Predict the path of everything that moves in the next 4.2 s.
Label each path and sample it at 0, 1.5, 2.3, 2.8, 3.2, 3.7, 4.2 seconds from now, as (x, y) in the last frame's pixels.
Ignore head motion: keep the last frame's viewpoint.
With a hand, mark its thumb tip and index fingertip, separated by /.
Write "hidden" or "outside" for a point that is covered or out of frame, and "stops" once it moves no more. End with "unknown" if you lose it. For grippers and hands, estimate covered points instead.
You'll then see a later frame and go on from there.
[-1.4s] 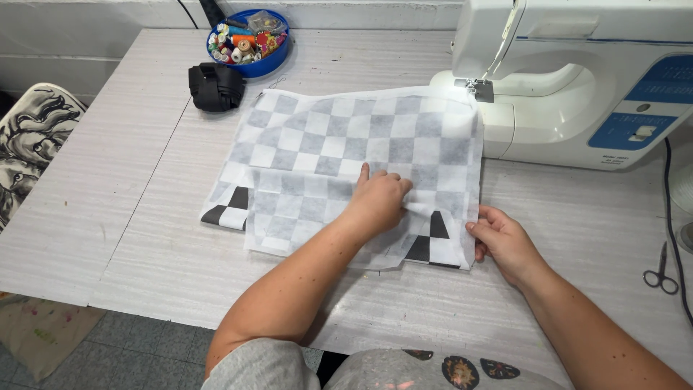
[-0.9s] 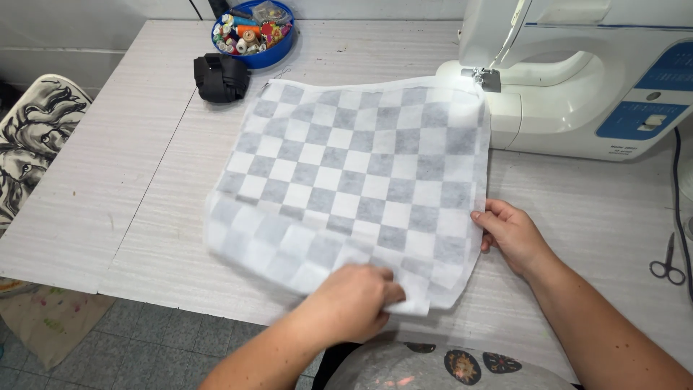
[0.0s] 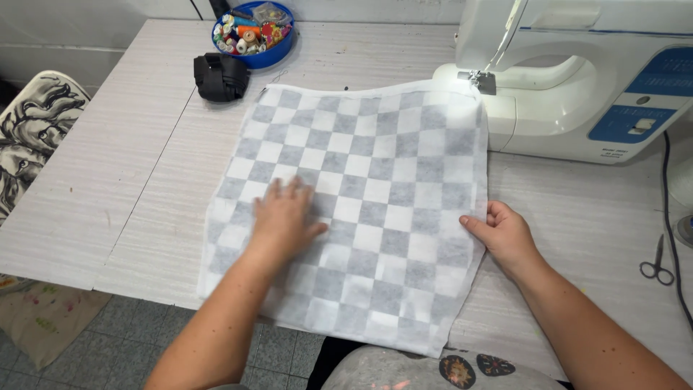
left hand: (328, 233)/(312, 196) (461, 130)/(468, 128) (464, 126)/(459, 111) (478, 147)/(461, 130) (466, 197)/(458, 174) (464, 238)/(453, 207) (454, 241)/(447, 215)
right hand: (463, 220)/(469, 210) (466, 138)/(478, 128) (465, 212)/(480, 215) (465, 244)/(468, 233) (497, 227)/(494, 225) (467, 257)/(469, 247) (470, 256)/(464, 246)

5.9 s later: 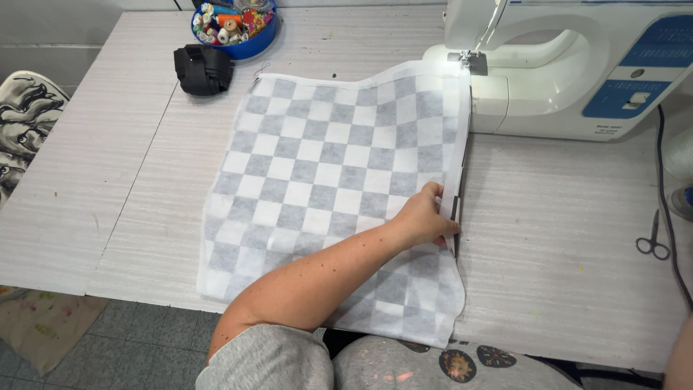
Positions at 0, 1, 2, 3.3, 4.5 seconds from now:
left hand: (457, 229)/(447, 203) (467, 228)/(453, 209) (410, 229)/(393, 208) (464, 227)/(451, 204) (460, 232)/(450, 209)
right hand: (643, 183)/(649, 176) (459, 237)/(461, 246) (459, 243)/(461, 249) (460, 239)/(460, 246) (462, 237)/(461, 242)

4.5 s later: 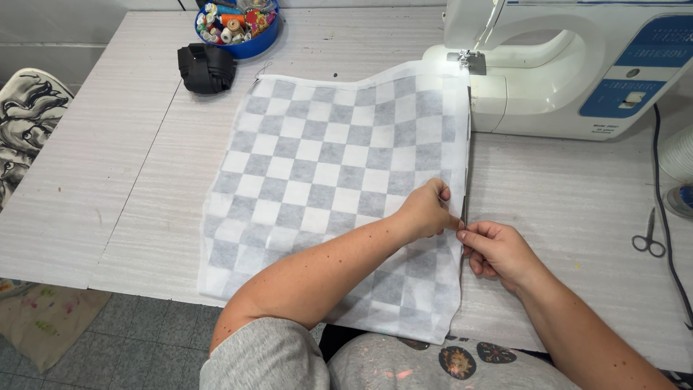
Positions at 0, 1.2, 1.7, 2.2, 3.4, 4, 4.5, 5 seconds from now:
left hand: (458, 228)/(448, 205) (465, 173)/(466, 150) (436, 8)/(436, 18) outside (475, 150)/(475, 126) (467, 150)/(470, 113) stops

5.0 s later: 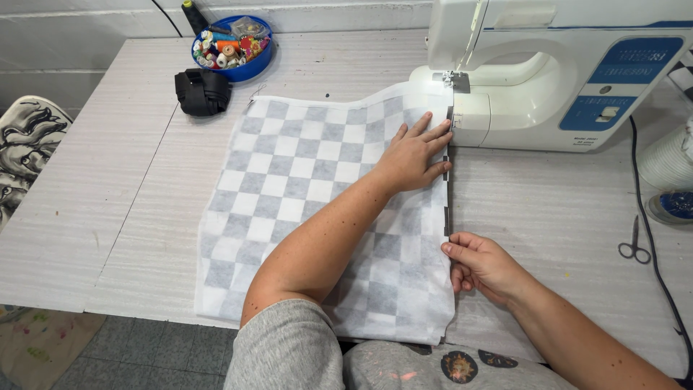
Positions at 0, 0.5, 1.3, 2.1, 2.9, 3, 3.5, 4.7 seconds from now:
checkered fabric with white lining: (330, 210) (330, 210) (329, 210) (332, 207) (334, 203) (334, 202) (335, 199) (338, 194)
left hand: (451, 165)/(453, 133) (450, 165)/(452, 133) (449, 163)/(451, 132) (449, 157)/(451, 125) (450, 152)/(451, 121) (451, 151)/(451, 120) (452, 148)/(452, 116) (451, 141)/(452, 109)
right hand: (445, 247)/(442, 249) (445, 246)/(442, 249) (442, 245)/(439, 247) (444, 239)/(442, 241) (448, 234)/(444, 236) (448, 234)/(445, 236) (448, 230)/(446, 232) (448, 223)/(446, 224)

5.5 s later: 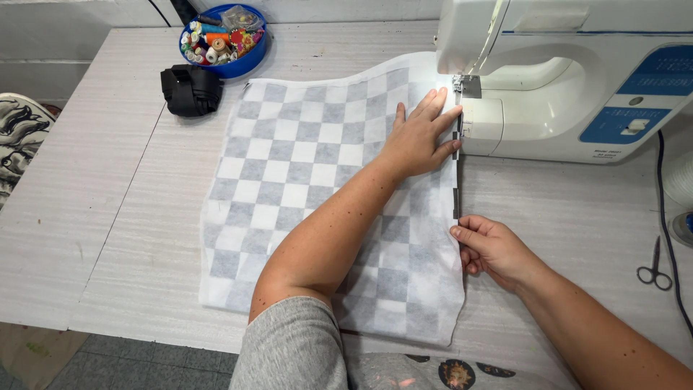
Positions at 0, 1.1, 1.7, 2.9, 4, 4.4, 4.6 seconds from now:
checkered fabric with white lining: (338, 197) (340, 191) (341, 187) (343, 179) (344, 172) stops
right hand: (453, 230)/(451, 232) (452, 219)/(451, 221) (452, 212)/(451, 214) (450, 201)/(450, 202) (449, 189)/(449, 190) (450, 187)/(450, 186) (451, 185)/(450, 184)

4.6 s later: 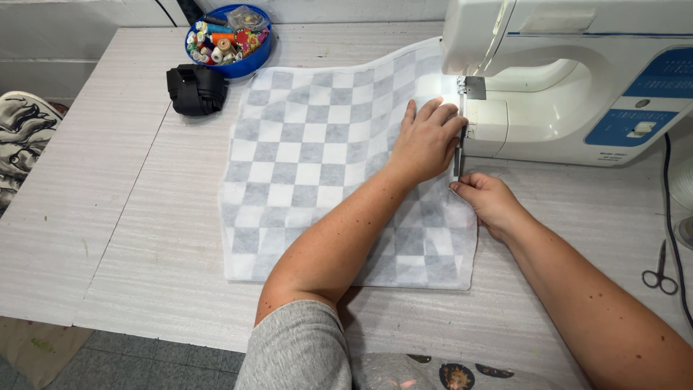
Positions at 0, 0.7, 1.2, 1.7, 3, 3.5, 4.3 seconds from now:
checkered fabric with white lining: (349, 169) (351, 164) (352, 161) (353, 160) (356, 156) (357, 153) (357, 149)
left hand: (455, 140)/(463, 121) (457, 147)/(462, 117) (458, 145)/(460, 119) (449, 149)/(456, 124) (455, 149)/(464, 130) (452, 151)/(463, 136) (446, 148)/(464, 124)
right hand: (455, 186)/(455, 185) (453, 178)/(454, 177) (453, 172)/(453, 171) (453, 167)/(451, 167) (459, 155)/(454, 156) (462, 151)/(456, 153) (461, 147)/(463, 138)

